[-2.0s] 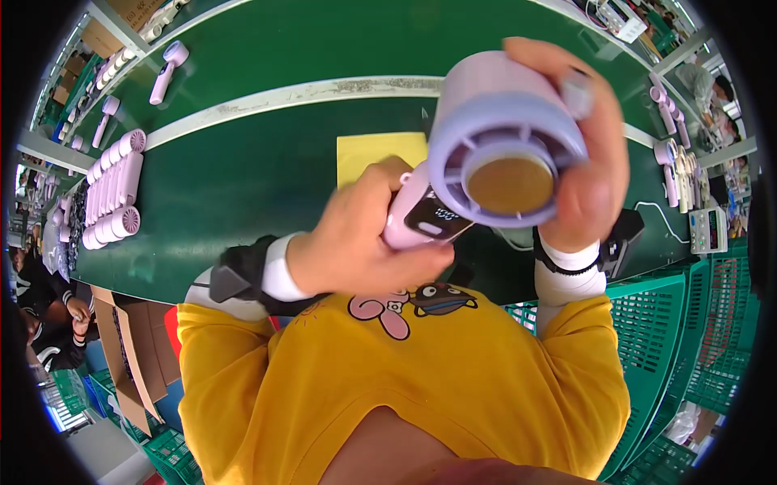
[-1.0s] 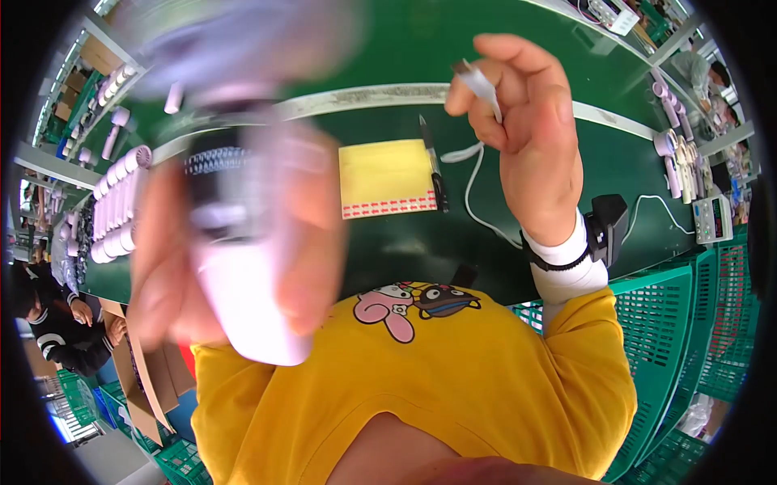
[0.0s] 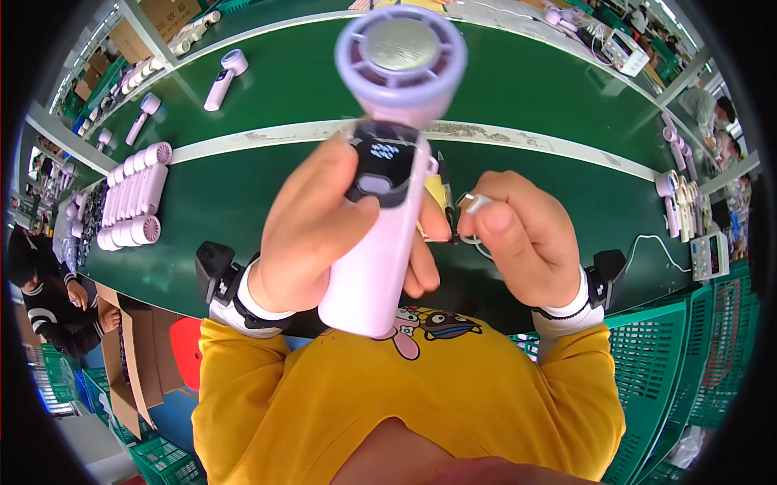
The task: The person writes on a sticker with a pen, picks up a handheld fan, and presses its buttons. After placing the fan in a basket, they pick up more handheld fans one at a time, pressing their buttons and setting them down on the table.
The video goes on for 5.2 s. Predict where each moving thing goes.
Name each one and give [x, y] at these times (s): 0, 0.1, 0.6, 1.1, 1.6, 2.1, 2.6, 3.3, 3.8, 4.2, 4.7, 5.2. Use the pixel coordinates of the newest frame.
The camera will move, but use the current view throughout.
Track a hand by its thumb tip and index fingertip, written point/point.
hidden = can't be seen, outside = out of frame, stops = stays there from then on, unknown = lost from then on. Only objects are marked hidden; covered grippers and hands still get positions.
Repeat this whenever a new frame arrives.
lilac handheld fan: [386, 170] [409, 183] [427, 172] [408, 162] [112, 376] [343, 41] [481, 60] stops
lilac handheld fan: [226, 79] [226, 79] [226, 79] [226, 79] [226, 79] [226, 79] [275, 56] [427, 182] [431, 185] [430, 185] [432, 191] [436, 193]
white charging cable: [478, 245] [470, 212] [459, 207] [475, 237] [477, 220] [465, 207] [465, 188] [477, 217] [472, 216] stops
left hand: [368, 171]/[401, 149] [384, 191]/[425, 158] [402, 224]/[424, 131] [407, 218]/[387, 107] [135, 434]/[63, 369] [370, 70]/[358, 58] [282, 64]/[269, 67] [420, 227]/[425, 186] [424, 237]/[429, 194] [425, 239]/[427, 197] [425, 243]/[428, 200] [434, 247]/[431, 206]
right hand: [494, 206]/[463, 207] [491, 221]/[461, 222] [454, 215]/[456, 231] [461, 183]/[454, 183] [475, 176]/[469, 166] [563, 154]/[543, 146] [542, 116]/[523, 116] [506, 122]/[459, 95] [515, 130]/[462, 94] [503, 120]/[455, 100] [503, 126]/[453, 101] [490, 121]/[460, 110]

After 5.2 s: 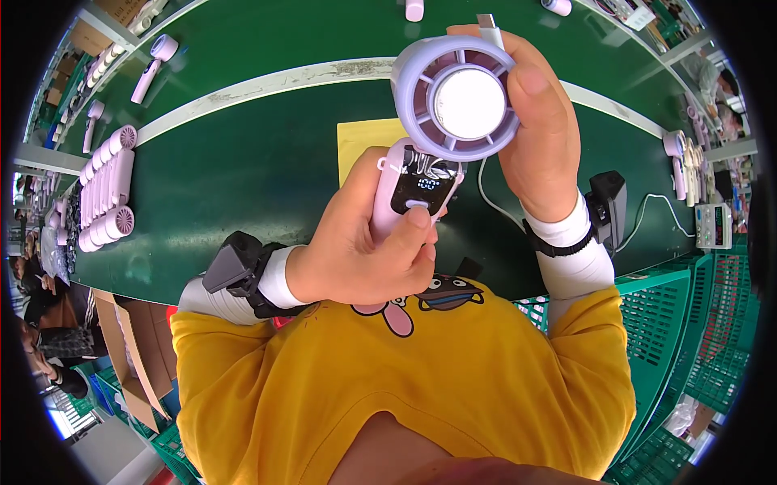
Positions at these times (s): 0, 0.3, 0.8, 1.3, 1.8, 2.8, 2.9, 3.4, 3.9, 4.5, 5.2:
lilac handheld fan: [432, 152] [458, 169] [429, 211] [470, 169] [110, 334] [137, 61] [190, 102] [301, 122] [318, 84] [273, 78] [121, 63]
white charging cable: [481, 182] [498, 218] [460, 78] [503, 209] [500, 181] [451, 173] [446, 176] [419, 150] [426, 137] [409, 120] [478, 174]
left hand: [434, 222]/[427, 168] [425, 210]/[411, 170] [407, 204]/[409, 156] [432, 231]/[436, 166] [191, 480]/[131, 367] [202, 80]/[253, 52] [299, 109]/[337, 87] [337, 167]/[391, 113] [369, 168]/[369, 61] [363, 152]/[345, 48] [146, 83]/[151, 51]
right hand: [509, 59]/[460, 45] [600, 105]/[493, 38] [492, 106]/[418, 98] [558, 121]/[512, 43] [523, 49]/[468, 44] [450, 100]/[427, 107] [443, 109]/[427, 125] [426, 161]/[443, 172] [422, 152]/[430, 170] [421, 130]/[413, 123] [465, 91]/[451, 87]

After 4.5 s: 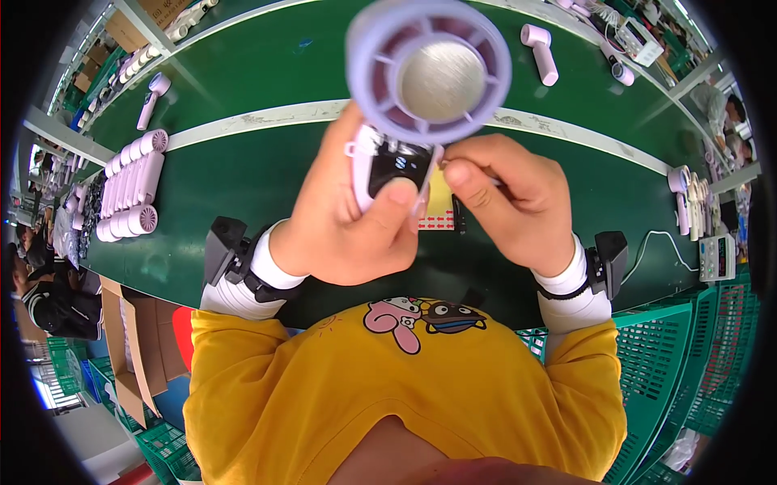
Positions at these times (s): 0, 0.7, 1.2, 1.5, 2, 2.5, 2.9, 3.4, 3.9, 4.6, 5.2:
lilac handheld fan: [407, 133] [213, 63] [410, 21] [405, 30] stops
lilac handheld fan: [153, 99] [153, 99] [153, 99] [153, 99] [153, 99] [139, 87] [195, 79] [345, 134] [398, 169] [432, 193] [442, 206]
white charging cable: [447, 164] [500, 215] [519, 156] [470, 225] [460, 264] [460, 257] [453, 267] [444, 280] [416, 248] [423, 230] [430, 213]
left hand: [409, 188]/[396, 92] [207, 89]/[212, 58] [416, 50]/[399, 32] [331, 47]/[317, 38] [205, 96]/[193, 92] [186, 83]/[176, 90] [238, 87]/[234, 70] [323, 173]/[330, 125] [375, 224]/[389, 169] [397, 260]/[400, 224] [395, 263]/[400, 214]
right hand: [457, 174]/[449, 166] [495, 141]/[482, 137] [434, 188]/[434, 185] [483, 253]/[465, 231] [603, 157]/[583, 179] [585, 157]/[567, 180] [552, 165]/[535, 190] [522, 174]/[501, 200] [440, 198]/[418, 182] [416, 243]/[400, 192] [404, 262]/[394, 197]

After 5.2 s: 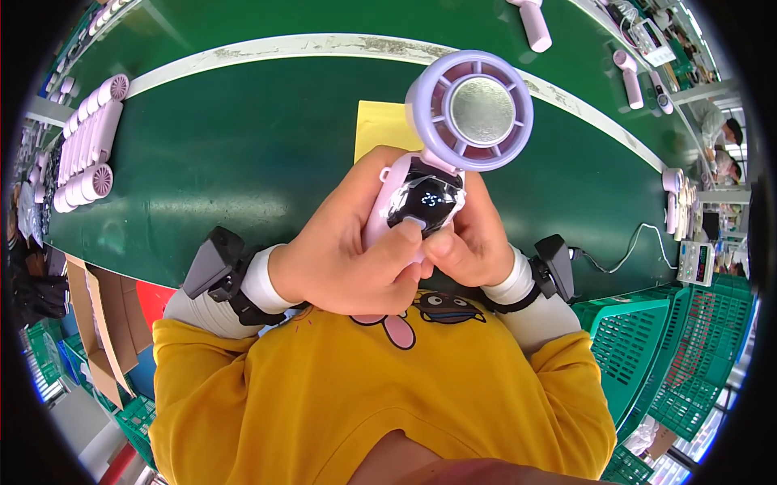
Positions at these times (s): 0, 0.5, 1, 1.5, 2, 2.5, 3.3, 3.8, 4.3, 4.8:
lilac handheld fan: [439, 167] [428, 161] [461, 187] [428, 170] [428, 176] [435, 181] [551, 203] [605, 211] hidden hidden
white charging cable: [461, 182] [462, 185] [478, 239] [473, 234] [474, 236] [474, 235] [521, 262] [534, 272] [632, 300] [584, 151]
left hand: [413, 242]/[436, 183] [413, 234]/[428, 170] [429, 232]/[445, 189] [415, 230]/[417, 148] [411, 241]/[424, 159] [408, 234]/[424, 151] [442, 234]/[438, 174] [479, 181]/[498, 125] [490, 365]/[544, 223] unknown
right hand: [427, 243]/[413, 157] [451, 206]/[422, 149] [550, 137]/[491, 113] [504, 150]/[451, 134] [512, 143]/[459, 122] [518, 139]/[460, 114] [667, 218]/[621, 89] [668, 120]/[590, 50] [711, 261]/[674, 69] [607, 170]/[593, 124]

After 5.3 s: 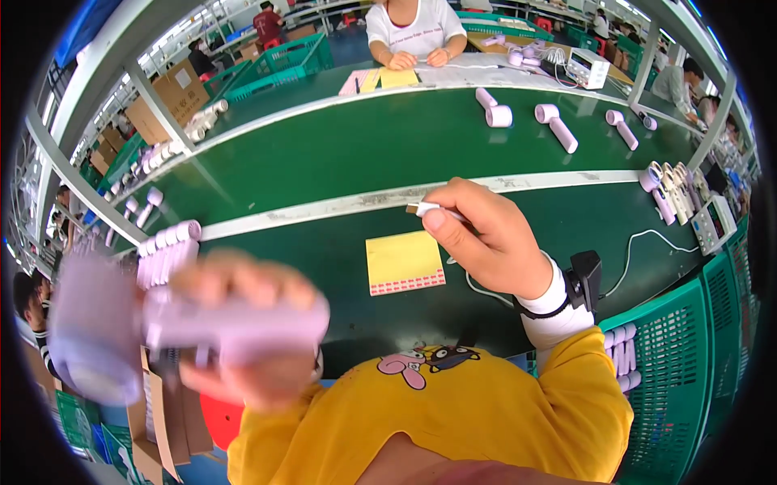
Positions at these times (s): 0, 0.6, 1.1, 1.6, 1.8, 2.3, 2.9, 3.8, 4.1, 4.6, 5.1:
lilac handheld fan: [176, 327] [379, 211] [369, 201] [371, 207] [321, 201] [186, 364] [379, 131] [373, 142] stops
white charging cable: [474, 285] [451, 279] [439, 272] [443, 275] [439, 271] [474, 242] [495, 227] [405, 328] [415, 328] stops
left hand: [187, 356]/[192, 274] [359, 232]/[405, 209] [382, 244]/[385, 179] [390, 260]/[375, 183] [344, 241]/[346, 188] [192, 368]/[195, 322] [393, 144]/[379, 134] [320, 203]/[319, 203] stops
right hand: [431, 221]/[427, 213] [426, 238]/[431, 249] [419, 224]/[422, 236] [413, 232]/[418, 232] [427, 218]/[433, 219] [615, 167]/[591, 156] [676, 205]/[640, 168] [356, 287]/[358, 299] [367, 283]/[367, 295] stops

